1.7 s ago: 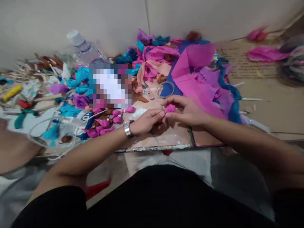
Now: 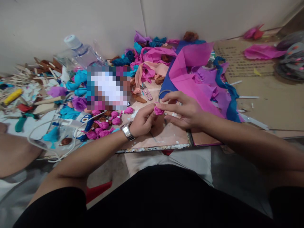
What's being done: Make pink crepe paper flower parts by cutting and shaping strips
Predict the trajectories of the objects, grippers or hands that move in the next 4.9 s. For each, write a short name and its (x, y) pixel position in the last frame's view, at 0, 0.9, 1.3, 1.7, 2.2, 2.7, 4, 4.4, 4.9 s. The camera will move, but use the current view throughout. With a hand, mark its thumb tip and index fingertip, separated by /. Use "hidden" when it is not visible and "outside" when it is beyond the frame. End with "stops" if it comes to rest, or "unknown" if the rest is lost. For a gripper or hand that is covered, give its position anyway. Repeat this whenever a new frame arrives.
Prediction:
pink crepe paper rose: (158, 110) (165, 112) (164, 113) (166, 110) (165, 113) (171, 121) (165, 115) stops
left hand: (158, 113)/(159, 116) (163, 116)/(162, 122) (163, 116)/(164, 122) (163, 116)/(162, 123) (165, 116)/(164, 122) (170, 123)/(165, 129) (165, 115)/(166, 123) (163, 117)/(168, 119) (164, 118)/(169, 119)
right hand: (166, 119)/(157, 109) (164, 120)/(154, 105) (164, 116)/(152, 109) (163, 120)/(154, 101) (164, 124)/(152, 103) (183, 135)/(152, 105) (180, 107)/(162, 97) (165, 125)/(156, 119) (162, 125)/(156, 119)

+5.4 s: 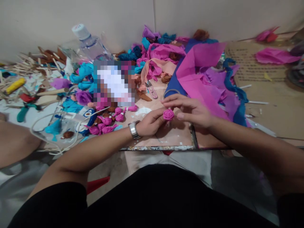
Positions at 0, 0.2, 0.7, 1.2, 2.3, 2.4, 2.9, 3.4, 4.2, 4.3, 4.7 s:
pink crepe paper rose: (168, 115) (159, 102) (155, 95) (153, 92) (163, 105) (165, 110) (175, 122) (175, 119) (168, 112) (167, 111) (163, 107)
thin roll of white tape: (171, 96) (171, 96) (164, 98) (165, 100) (168, 98) (169, 101) (175, 104) (176, 100) (175, 102) (176, 103) (175, 105)
left hand: (169, 117)/(169, 122) (164, 105)/(164, 111) (159, 98)/(161, 104) (159, 97)/(161, 102) (162, 109)/(167, 115) (165, 114)/(169, 118) (170, 123)/(178, 121) (169, 122)/(179, 117) unknown
right hand: (174, 116)/(164, 106) (170, 108)/(166, 102) (172, 106)/(170, 106) (170, 110)/(165, 110) (176, 110)/(168, 110) (176, 107)/(168, 107) (172, 112)/(172, 111) (175, 106)/(177, 106) (187, 101)/(190, 113) (188, 101)/(191, 112) (182, 103)/(177, 111)

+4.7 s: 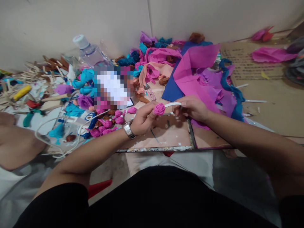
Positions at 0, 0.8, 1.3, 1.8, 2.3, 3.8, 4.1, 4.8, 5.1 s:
pink crepe paper rose: (160, 109) (166, 114) (167, 115) (167, 117) (167, 117) (170, 119) (171, 118) (170, 117) (171, 119)
thin roll of white tape: (172, 106) (168, 105) (168, 107) (169, 109) (169, 108) (162, 106) (161, 106) (161, 105) (163, 107)
left hand: (157, 112)/(163, 116) (162, 117)/(168, 117) (163, 117)/(168, 117) (163, 119)/(169, 118) (163, 119)/(169, 117) (165, 121)/(171, 119) (164, 120)/(170, 117) (164, 119)/(171, 116) (165, 120)/(172, 119)
right hand: (178, 105)/(175, 113) (171, 116)/(169, 117) (170, 115)/(168, 118) (173, 114)/(169, 119) (170, 117)/(170, 119) (170, 108)/(167, 106) (170, 106)/(169, 106) (169, 108)/(167, 105) (168, 110)/(168, 109)

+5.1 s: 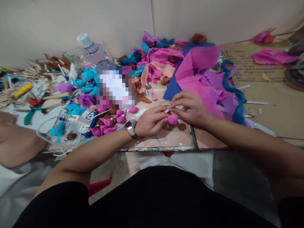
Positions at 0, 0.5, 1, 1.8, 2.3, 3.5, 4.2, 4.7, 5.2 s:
pink crepe paper rose: (172, 119) (170, 118) (169, 119) (164, 113) (175, 131) (164, 104) (173, 115) (167, 107) (159, 113)
thin roll of white tape: (165, 107) (169, 110) (173, 114) (172, 112) (171, 111) (173, 107) (176, 110) (167, 106) (168, 110)
left hand: (167, 120)/(173, 119) (168, 120)/(171, 124) (168, 123)/(171, 127) (162, 117)/(169, 120) (171, 133)/(173, 132) (162, 109)/(164, 115) (171, 118)/(172, 125) (165, 110)/(166, 116) (158, 117)/(168, 116)
right hand: (170, 110)/(170, 109) (172, 110)/(171, 112) (172, 112)/(172, 113) (175, 102)/(178, 91) (170, 116)/(169, 94) (181, 94)/(177, 89) (177, 97)/(176, 89) (179, 103)/(177, 103) (177, 108)/(175, 108)

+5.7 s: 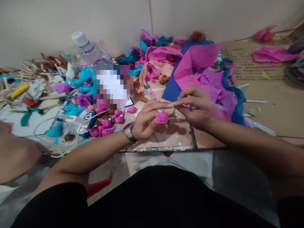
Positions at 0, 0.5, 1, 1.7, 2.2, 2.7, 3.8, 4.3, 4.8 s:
pink crepe paper rose: (162, 118) (164, 117) (163, 115) (158, 99) (159, 101) (158, 101) (155, 98) (155, 97) (153, 96)
left hand: (160, 123)/(171, 119) (161, 122)/(171, 119) (160, 120)/(171, 117) (157, 105)/(160, 114) (161, 107)/(160, 116) (160, 108)/(163, 113) (157, 103)/(159, 109) (157, 103)/(161, 105) (157, 102)/(161, 105)
right hand: (175, 106)/(173, 105) (174, 106)/(173, 104) (174, 106)/(172, 101) (168, 117)/(165, 112) (170, 115)/(165, 108) (172, 114)/(165, 107) (171, 118)/(159, 103) (171, 116)/(160, 99) (172, 113)/(161, 96)

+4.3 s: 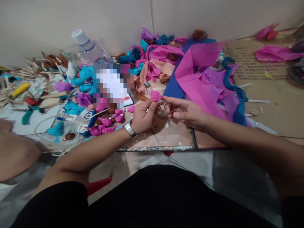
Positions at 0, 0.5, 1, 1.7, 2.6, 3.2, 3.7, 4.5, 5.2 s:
left hand: (157, 102)/(162, 105) (158, 101)/(162, 104) (157, 102)/(162, 104) (159, 102)/(159, 110) (161, 102)/(160, 111) (161, 102)/(161, 110) (162, 102)/(161, 111) (162, 103)/(161, 111) (161, 104)/(158, 114)

